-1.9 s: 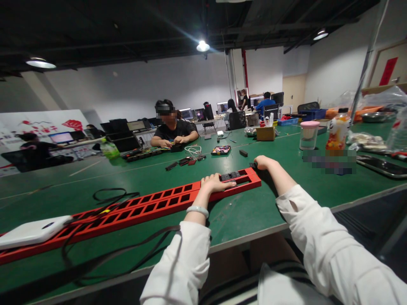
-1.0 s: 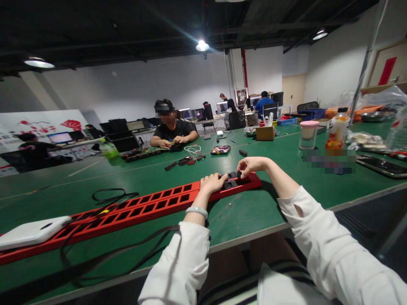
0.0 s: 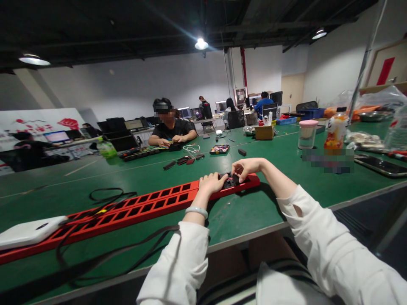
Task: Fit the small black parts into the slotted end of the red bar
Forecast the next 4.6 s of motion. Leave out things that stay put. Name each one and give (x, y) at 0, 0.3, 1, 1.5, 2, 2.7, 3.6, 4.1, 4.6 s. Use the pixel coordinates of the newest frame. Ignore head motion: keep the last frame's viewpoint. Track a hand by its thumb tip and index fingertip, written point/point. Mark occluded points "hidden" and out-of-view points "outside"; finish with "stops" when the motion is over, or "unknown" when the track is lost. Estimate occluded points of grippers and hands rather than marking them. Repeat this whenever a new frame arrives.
small black plastic part: hidden hidden hidden hidden hidden hidden (250, 156) (241, 176) (240, 178)
right hand: (242, 183)/(235, 176) (241, 186)/(236, 177) (240, 187)/(235, 179) (239, 187)/(236, 180) (238, 188)/(233, 180) (252, 164)/(245, 162) (247, 161)/(245, 156) (246, 179)/(238, 175) (244, 183)/(237, 178)

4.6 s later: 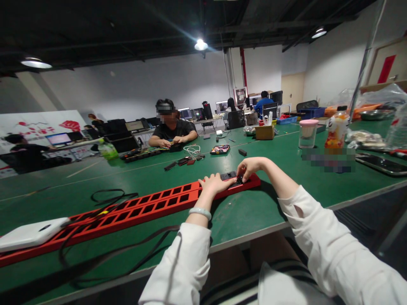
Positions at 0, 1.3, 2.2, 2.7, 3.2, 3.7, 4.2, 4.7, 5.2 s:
right hand: (245, 183)/(238, 178) (245, 186)/(240, 178) (252, 164)/(249, 161) (255, 167)/(253, 164) (246, 177)/(241, 172) (250, 182)/(244, 174) (250, 184)/(244, 176) stops

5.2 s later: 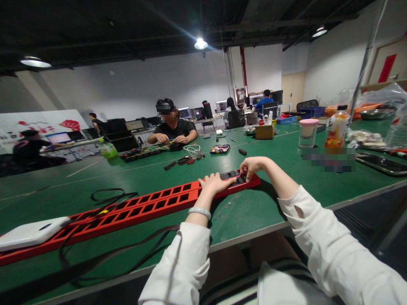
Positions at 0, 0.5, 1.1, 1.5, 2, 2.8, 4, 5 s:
left hand: (235, 179)/(221, 176) (234, 179)/(221, 176) (235, 179)/(220, 176) (235, 179)/(220, 176) (234, 179)/(221, 176) (234, 179)/(220, 176) (233, 179)/(220, 176) (215, 171)/(218, 177)
right hand: (249, 184)/(243, 177) (248, 185)/(244, 177) (247, 184)/(243, 177) (247, 184)/(244, 177) (247, 184)/(244, 177) (246, 180)/(243, 178) (236, 172)/(236, 172) (219, 177)/(229, 176)

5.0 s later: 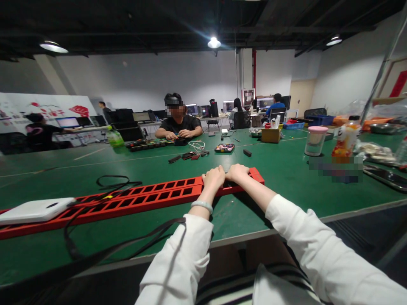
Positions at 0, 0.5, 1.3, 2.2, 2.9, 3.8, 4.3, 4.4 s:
bunch of small black parts: (235, 172) (235, 171) (236, 160) (266, 166) stops
bunch of small black parts: hidden hidden (235, 182) (235, 182) (238, 181) (245, 178) (244, 175) (244, 173)
right hand: (224, 174)/(233, 174) (222, 173)/(231, 172) (227, 162)/(237, 160) (252, 163)/(268, 161) (224, 184)/(234, 174) (228, 175)/(228, 176) stops

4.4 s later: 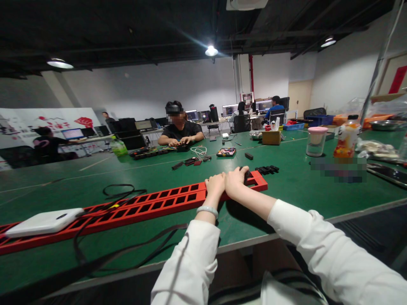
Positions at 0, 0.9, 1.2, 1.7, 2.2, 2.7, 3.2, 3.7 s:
bunch of small black parts: (247, 176) (272, 171) (271, 173) (270, 177) stops
few loose black parts: hidden (276, 197) (276, 197) (276, 197) (276, 197) (276, 197) (275, 194) (277, 184)
right hand: (231, 177)/(230, 180) (267, 161)/(268, 166) (266, 170)/(266, 173) (272, 162)/(267, 164) outside/(246, 281) (256, 292)/(247, 268) (283, 199)/(273, 193) (279, 191)/(272, 188)

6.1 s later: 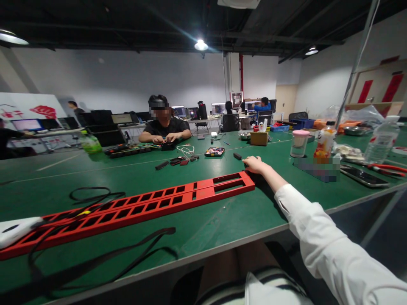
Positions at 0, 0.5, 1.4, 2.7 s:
right hand: (247, 168)/(243, 163) (221, 176)/(220, 172) (216, 185)/(214, 179) (217, 186)/(214, 179)

